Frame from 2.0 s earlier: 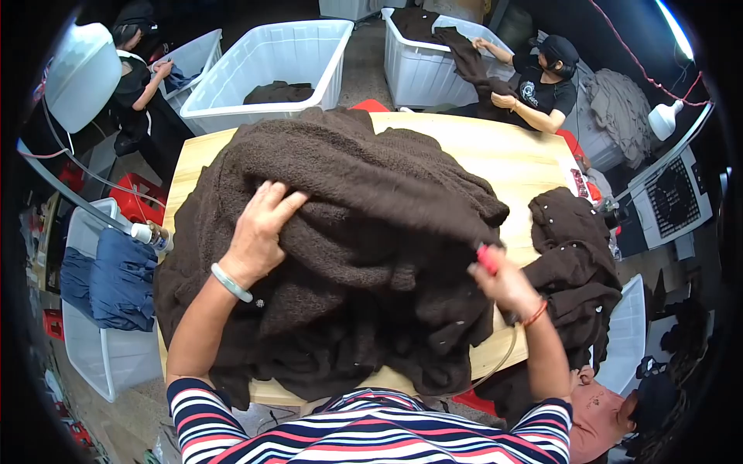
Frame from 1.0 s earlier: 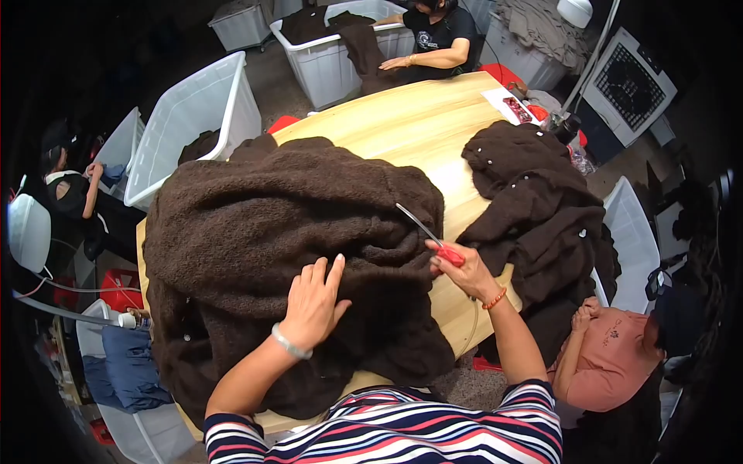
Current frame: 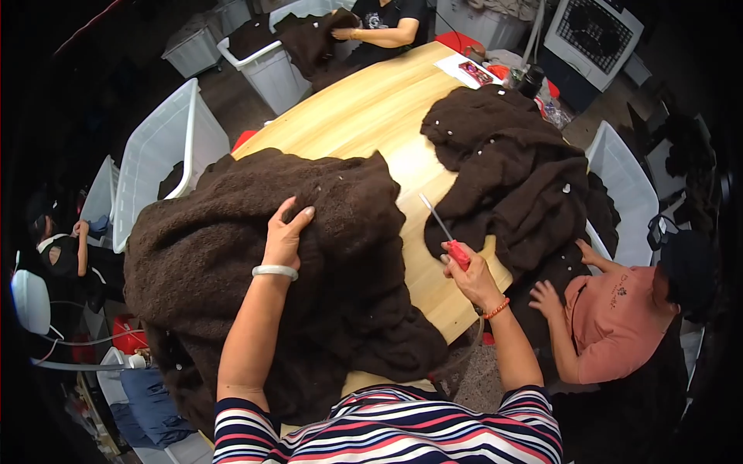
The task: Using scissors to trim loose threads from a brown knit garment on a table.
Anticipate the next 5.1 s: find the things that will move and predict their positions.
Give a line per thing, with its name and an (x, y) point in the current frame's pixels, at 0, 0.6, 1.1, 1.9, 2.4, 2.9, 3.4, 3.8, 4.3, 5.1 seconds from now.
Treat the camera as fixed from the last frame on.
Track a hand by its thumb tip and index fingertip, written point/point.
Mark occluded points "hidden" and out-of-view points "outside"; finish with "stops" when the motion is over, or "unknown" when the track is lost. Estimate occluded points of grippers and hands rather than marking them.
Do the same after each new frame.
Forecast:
red-handled air blow gun with metal nozzle: (456, 251) (393, 308) (397, 303) (400, 282) (419, 245) (425, 240) (429, 256) (410, 299) (414, 290) (348, 310)
brown knit cardigan: (273, 238) (265, 247) (270, 240) (280, 238) (276, 240) (276, 238) (283, 238) (270, 245) (249, 258) (220, 261)
left hand: (314, 209)/(310, 196) (329, 260)/(330, 247) (333, 248)/(327, 240) (340, 227)/(339, 227) (365, 195)/(358, 187) (370, 201)/(370, 202) (349, 228)/(344, 215) (352, 242)/(351, 241) (364, 297)/(360, 278) (290, 323)/(236, 298)
right hand: (446, 258)/(443, 247) (392, 321)/(400, 307) (395, 317)/(398, 301) (400, 293)/(406, 282) (415, 255)/(423, 250) (424, 250)/(436, 251) (423, 269)/(428, 261) (409, 313)/(416, 301) (402, 309)/(400, 288) (345, 333)/(329, 315)

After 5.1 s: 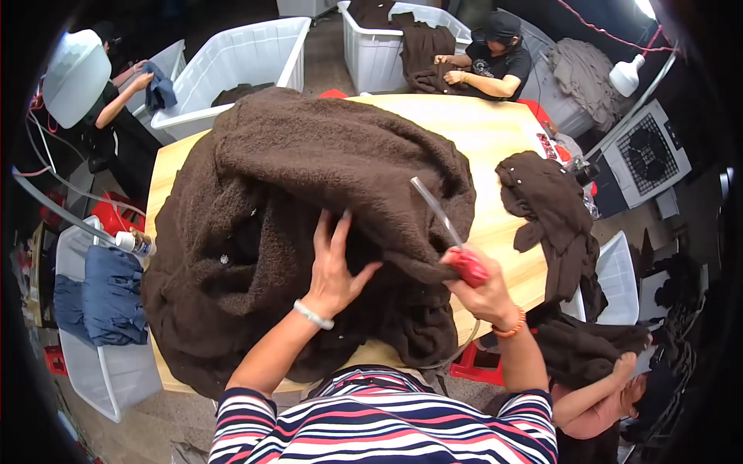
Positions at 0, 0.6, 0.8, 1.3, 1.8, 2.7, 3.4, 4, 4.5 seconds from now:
red-handled air blow gun with metal nozzle: (464, 262) (624, 237) (604, 234) (596, 253) (605, 204) (491, 235) (484, 229) (483, 250) (468, 246)
brown knit cardigan: (354, 174) (461, 125) (462, 186) (456, 190) (464, 185) (404, 194) stops
left hand: (373, 263)/(348, 215) (405, 78)/(445, 27) (428, 161)/(470, 133) (404, 178)/(442, 153) (414, 173)/(426, 187) (450, 183)/(444, 162) (438, 186)/(437, 183) (415, 192)/(414, 180) (416, 184)/(418, 184)
right hand: (448, 282)/(446, 261) (589, 242)/(597, 223) (578, 236)/(587, 222) (576, 254)/(581, 243) (594, 206)/(595, 192) (484, 242)/(489, 237) (476, 239)/(483, 244) (477, 258)/(481, 257) (463, 256)/(470, 256)

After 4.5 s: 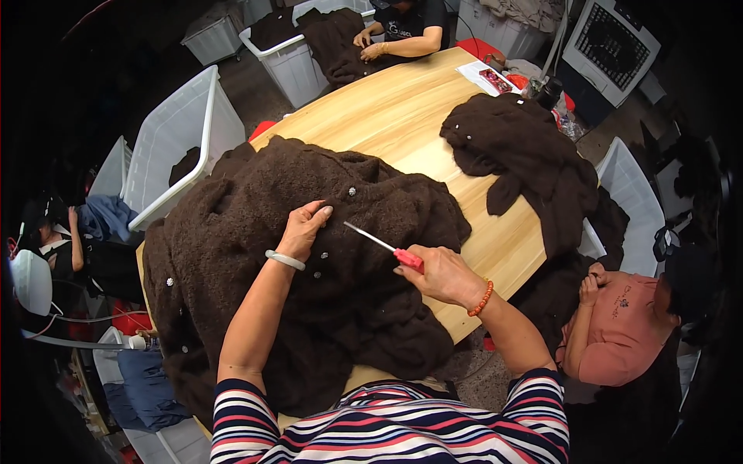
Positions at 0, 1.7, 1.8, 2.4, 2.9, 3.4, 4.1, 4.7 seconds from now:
red-handled air blow gun with metal nozzle: (404, 256) (400, 310) (400, 308) (525, 219) (581, 168) (492, 209) (338, 286) (268, 336)
brown knit cardigan: (325, 226) (314, 223) (314, 224) (366, 240) (503, 158) (490, 181) stops
brown knit cardigan: (182, 267) (182, 267) (182, 267) (182, 267) (182, 267) (182, 267) (165, 320) (183, 300)
left hand: (331, 208)/(336, 204) (316, 286)/(310, 287) (315, 289)/(310, 289) (366, 357)/(370, 349) (422, 312)/(431, 300) (291, 319)/(286, 306) (196, 329)/(188, 318) (199, 292)/(200, 288)
right hand: (399, 272)/(413, 266) (398, 320)/(410, 308) (399, 320)/(411, 308) (375, 301)/(370, 287) (578, 124)/(584, 124) (486, 220)/(486, 211) (340, 298)/(314, 273) (273, 343)/(264, 323)

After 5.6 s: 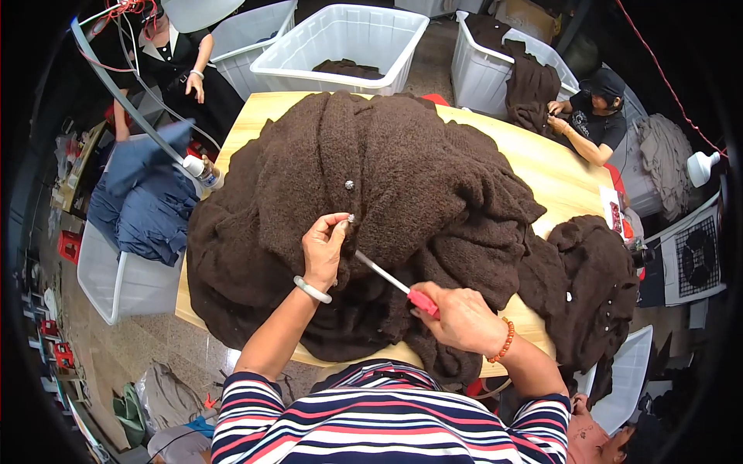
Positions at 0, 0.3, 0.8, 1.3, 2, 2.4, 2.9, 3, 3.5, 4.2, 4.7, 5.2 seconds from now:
red-handled air blow gun with metal nozzle: (419, 299) (424, 308) (406, 325) (391, 316) (448, 191) (491, 329) (497, 329) (524, 333) (502, 303) (488, 385) (434, 383) (439, 375)
brown knit cardigan: (371, 191) (370, 191) (368, 190) (366, 188) (355, 195) (376, 215) (396, 220) (396, 222) (395, 225) (409, 225) (405, 234) (405, 230)
left hand: (348, 225)/(348, 213) (333, 268)/(325, 245) (322, 270)/(323, 255) (310, 258)/(313, 243) (292, 248)/(286, 228) (353, 334)/(352, 308) (425, 324)/(431, 290) (424, 334)/(429, 301) (417, 358)/(432, 347) (401, 319)/(428, 300) (413, 300)/(417, 299) (415, 311)/(421, 301)
right hand: (420, 313)/(418, 293) (422, 318)/(419, 296) (413, 333)/(410, 313) (394, 323)/(391, 303) (440, 208)/(441, 180) (482, 334)/(485, 316) (491, 335)/(495, 319) (513, 337)/(519, 325) (497, 313)/(503, 295) (479, 385)/(488, 374) (431, 384)/(437, 372) (435, 375)/(443, 364)

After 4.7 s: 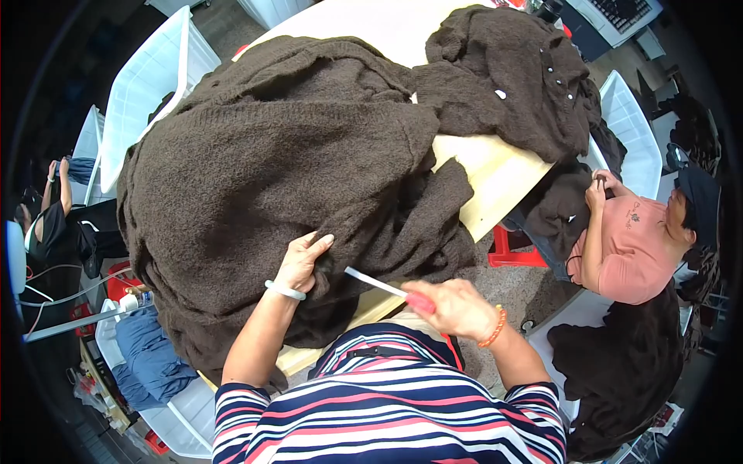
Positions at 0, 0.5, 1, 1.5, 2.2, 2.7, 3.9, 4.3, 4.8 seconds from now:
red-handled air blow gun with metal nozzle: (416, 300) (416, 286) (430, 283) (435, 276) (442, 244) (460, 224) (419, 297) (408, 308) (444, 263)
brown knit cardigan: (273, 191) (274, 186) (279, 175) (278, 164) (285, 159) (279, 161) (272, 192) (269, 192) (277, 180)
left hand: (330, 239)/(336, 232) (347, 244)/(347, 227) (363, 225)/(366, 228) (384, 239)/(372, 211) (355, 181)/(361, 169) (396, 177)/(386, 165) (315, 253)/(322, 243) (342, 275)/(341, 259) (378, 206)/(377, 201)
right hand: (412, 305)/(411, 286) (410, 291)/(412, 273) (425, 290)/(428, 276) (430, 283)/(433, 272) (438, 248)/(441, 239) (454, 231)/(458, 220) (415, 303)/(416, 292) (409, 312)/(407, 298) (439, 273)/(443, 258)

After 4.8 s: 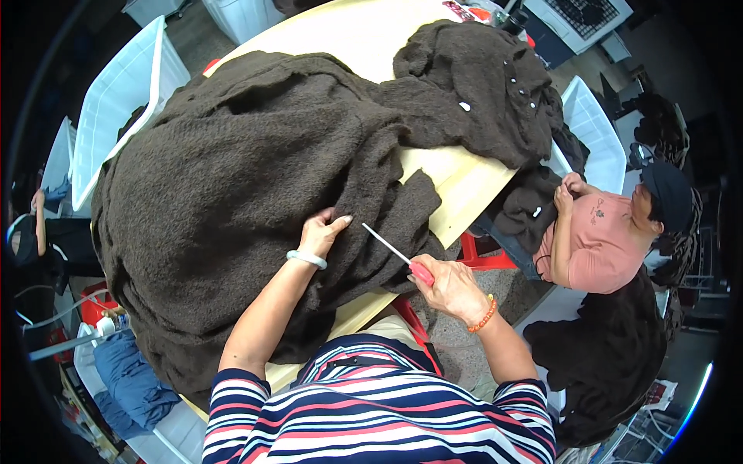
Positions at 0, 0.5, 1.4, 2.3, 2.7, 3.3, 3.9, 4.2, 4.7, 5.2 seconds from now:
red-handled air blow gun with metal nozzle: (418, 270) (412, 268) (382, 329) (388, 298) (387, 303) (336, 324) (556, 116) (594, 68) (503, 130) (509, 135)
brown knit cardigan: (250, 197) (252, 199) (250, 202) (228, 227) (213, 243) (149, 257) (497, 79) (561, 27) (515, 58) (515, 58)
brown knit cardigan: (397, 78) (397, 78) (397, 78) (397, 78) (397, 78) (397, 78) (397, 78) (397, 78) (390, 71) (412, 58)
left hand: (349, 219)/(348, 214) (346, 226)/(345, 229) (299, 282)/(302, 273) (152, 305)/(150, 297) (137, 313)/(133, 306) (234, 396)/(197, 370) (529, 251)/(550, 219) (556, 20)/(555, 9) (410, 127)/(424, 90) (387, 58)/(409, 43)
right hand: (413, 279)/(416, 266) (410, 274)/(418, 270) (389, 328)/(384, 316) (385, 307)/(379, 294) (383, 313)/(376, 298) (353, 329)/(330, 316) (520, 100)/(511, 71) (575, 34)/(576, 33) (498, 133)/(500, 123) (500, 136)/(499, 127)

